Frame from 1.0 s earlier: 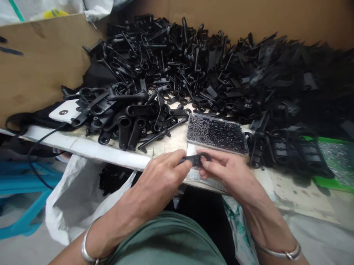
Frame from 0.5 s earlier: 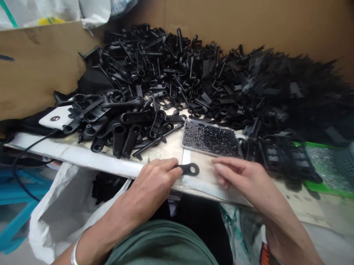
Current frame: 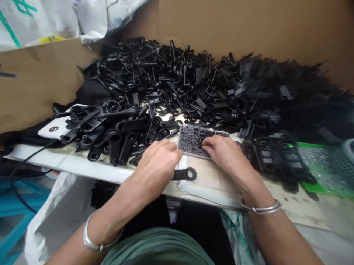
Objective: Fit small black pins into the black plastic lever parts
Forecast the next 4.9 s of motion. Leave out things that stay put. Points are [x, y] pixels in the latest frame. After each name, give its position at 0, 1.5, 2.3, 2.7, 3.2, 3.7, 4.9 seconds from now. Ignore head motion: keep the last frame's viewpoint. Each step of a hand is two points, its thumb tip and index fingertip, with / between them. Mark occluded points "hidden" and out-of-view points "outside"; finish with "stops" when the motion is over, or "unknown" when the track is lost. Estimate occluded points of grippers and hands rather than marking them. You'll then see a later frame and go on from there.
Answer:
small black pin: hidden hidden [209, 147] [199, 143] [198, 142] [198, 141] [210, 159]
left hand: [174, 158]/[175, 165] [194, 143]/[198, 141] [194, 141]/[198, 141] [195, 145]/[199, 139] [195, 143]/[201, 138] [196, 141]/[196, 139] [214, 164]/[208, 154]
right hand: [205, 146]/[204, 150] [209, 144]/[206, 141] [211, 146]/[209, 144] [199, 143]/[197, 141] [197, 142]/[198, 150] [200, 144]/[198, 143] [216, 168]/[217, 161]

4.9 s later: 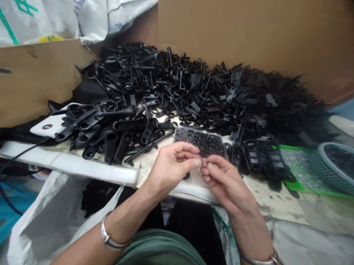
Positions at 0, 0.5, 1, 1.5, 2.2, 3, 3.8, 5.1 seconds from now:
small black pin: [201, 158] [200, 160] [201, 160] [201, 160] [200, 161] [193, 173] hidden hidden
left hand: [204, 161]/[200, 152] [204, 164]/[199, 155] [203, 164]/[198, 155] [203, 165]/[199, 156] [199, 165]/[201, 161] [167, 183]/[177, 177] [166, 183]/[176, 178] [165, 182]/[177, 182]
right hand: [207, 166]/[208, 160] [202, 167]/[203, 163] [202, 168]/[204, 163] [201, 167]/[204, 162] [202, 165]/[200, 161] [197, 175]/[194, 175] [186, 181]/[185, 187] [190, 178]/[191, 189]

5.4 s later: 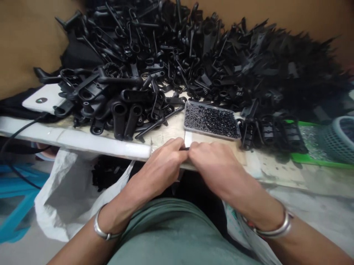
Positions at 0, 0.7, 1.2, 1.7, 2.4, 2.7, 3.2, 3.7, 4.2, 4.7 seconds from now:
black plastic lever with ring end: [185, 149] [202, 149] [204, 143] [215, 142] [303, 131] [296, 134] hidden hidden hidden hidden
row of black plastic levers: [272, 137] [272, 137] [272, 137] [272, 137] [272, 137] [272, 137] [272, 137] [272, 137] [276, 121] [273, 117]
left hand: [180, 156]/[188, 164] [186, 159]/[211, 153] [183, 157]/[206, 147] [202, 161]/[216, 145] [195, 140]/[200, 135] [193, 139]/[198, 135] [194, 132]/[194, 133] [264, 163]/[302, 142] [268, 138]/[294, 128] [258, 134]/[289, 117]
right hand: [202, 153]/[198, 161] [219, 152]/[208, 144] [222, 143]/[214, 134] [234, 139]/[221, 126] [314, 117]/[296, 111] [308, 121]/[293, 115] unknown

